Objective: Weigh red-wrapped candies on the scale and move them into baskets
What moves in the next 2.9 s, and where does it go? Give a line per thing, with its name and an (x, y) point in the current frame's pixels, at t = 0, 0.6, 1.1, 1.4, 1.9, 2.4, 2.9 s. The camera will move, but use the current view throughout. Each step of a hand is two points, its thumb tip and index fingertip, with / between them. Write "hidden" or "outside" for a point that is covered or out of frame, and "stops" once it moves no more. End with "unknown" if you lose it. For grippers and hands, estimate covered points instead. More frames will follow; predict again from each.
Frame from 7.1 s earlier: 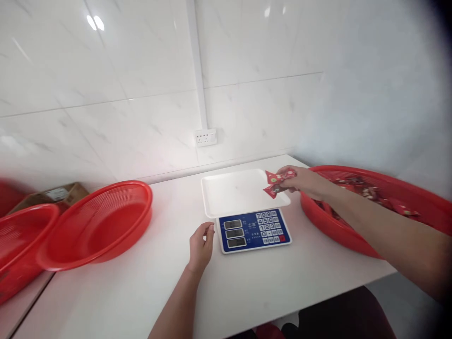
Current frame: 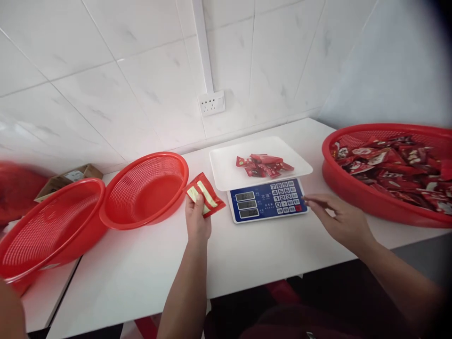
large red snack packet with yellow label: (204, 195) (206, 195) (227, 203) (269, 229) (318, 229) stops
long red snack packet: (266, 160) (266, 160) (266, 160) (266, 160) (266, 160) (253, 153) (169, 183)
bunch of red-wrapped candies: (252, 167) (252, 167) (252, 167) (252, 167) (249, 164) (243, 161) (165, 187)
left hand: (200, 193)/(200, 185) (201, 190)/(201, 187) (228, 200)/(224, 192) (275, 244)/(255, 202) (287, 177)/(273, 149) (258, 160)/(257, 148) (180, 161)/(169, 160)
right hand: (309, 203)/(302, 198) (312, 221)/(307, 217) (293, 204)/(286, 197) (282, 224)/(273, 221) (328, 221)/(321, 215) stops

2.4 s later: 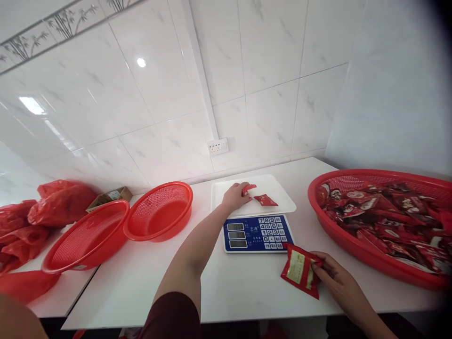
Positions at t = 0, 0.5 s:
long red snack packet: (247, 188) (177, 207)
bunch of red-wrapped candies: (239, 194) (175, 210)
left hand: (249, 195)/(250, 184) (186, 191)/(180, 188)

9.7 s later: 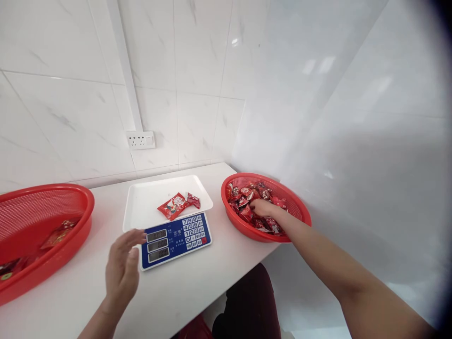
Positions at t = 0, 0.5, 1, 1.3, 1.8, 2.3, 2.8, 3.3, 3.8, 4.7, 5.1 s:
few small red-wrapped candies: hidden (246, 208) (251, 201) (248, 198) (177, 223) (170, 199) (168, 192) stops
small red-wrapped candy: hidden hidden hidden hidden hidden hidden (154, 206) (133, 212) (184, 282) (201, 206) (201, 206)
left hand: (133, 246)/(134, 232) (154, 258)/(159, 246) (158, 259)/(164, 250) (167, 246)/(173, 241) (168, 218)/(169, 212) (157, 201)/(158, 195) (154, 207)/(154, 193) (133, 215)/(130, 200) (184, 286)/(188, 273) (166, 279)/(171, 274) (170, 281)/(175, 277)
right hand: (245, 211)/(245, 208) (243, 214)/(242, 208) (248, 206)/(246, 203) (237, 191)/(240, 186) (167, 232)/(165, 215) (170, 187)/(172, 181) (189, 209)/(182, 199) (205, 229)/(201, 223) (189, 281)/(187, 286) (196, 251)/(192, 249) (194, 265)/(191, 265)

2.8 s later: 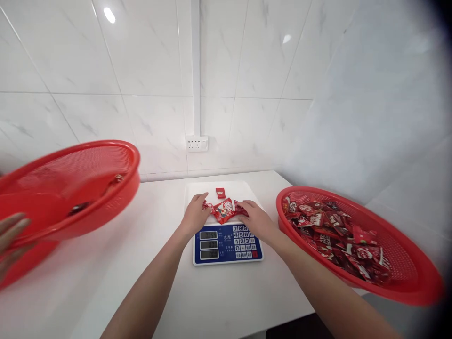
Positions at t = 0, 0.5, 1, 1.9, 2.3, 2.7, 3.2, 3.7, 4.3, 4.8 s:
large red snack packet with yellow label: (225, 210) (225, 210) (225, 210) (225, 210) (225, 210) (225, 210) (225, 210) (225, 210) (218, 200) (189, 206)
red plastic basket with sticker: (92, 222) (92, 222) (92, 222) (92, 222) (92, 222) (92, 222) (86, 218) (126, 216) stops
small red-wrapped candy: (206, 204) (193, 207) (235, 290) (255, 215) stops
left hand: (208, 206)/(209, 192) (197, 210)/(194, 197) (240, 296)/(243, 283) (219, 280)/(223, 276) (223, 284)/(227, 281) (220, 281)/(224, 278) (127, 220)/(119, 225) (200, 221)/(194, 205) (213, 208)/(213, 193) (178, 220)/(176, 207)
right hand: (241, 215)/(234, 203) (263, 242)/(257, 233) (246, 292)/(241, 296) (249, 262)/(243, 258) (245, 276)/(239, 274) (246, 276)/(240, 275) (247, 276)/(240, 276) (247, 277)/(240, 275) (247, 279)/(240, 277) (253, 215)/(248, 206)

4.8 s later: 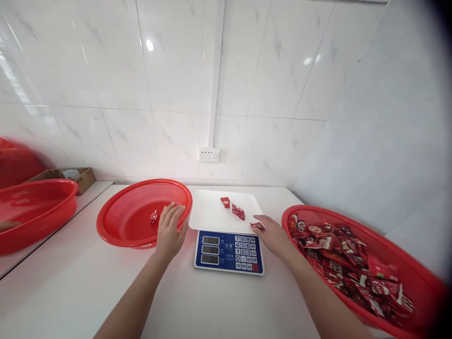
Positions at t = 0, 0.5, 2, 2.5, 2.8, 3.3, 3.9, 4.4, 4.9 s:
large red snack packet with yellow label: (195, 210) (167, 212) stops
handful of red-wrapped candies: hidden hidden hidden hidden hidden (319, 257) (340, 233) (269, 213) (227, 216)
left hand: (185, 220)/(185, 208) (191, 242)/(192, 230) (185, 235)/(183, 224) (173, 228)/(176, 224) (189, 238)/(192, 235) (212, 241)/(216, 238) (199, 236)/(201, 233) stops
right hand: (256, 227)/(253, 218) (218, 211)/(223, 199) (227, 213)/(222, 209) (256, 214)/(251, 205) (325, 271)/(312, 255) (324, 266)/(313, 249) (325, 232)/(329, 226) (258, 214)/(262, 211) (226, 209)/(227, 211)

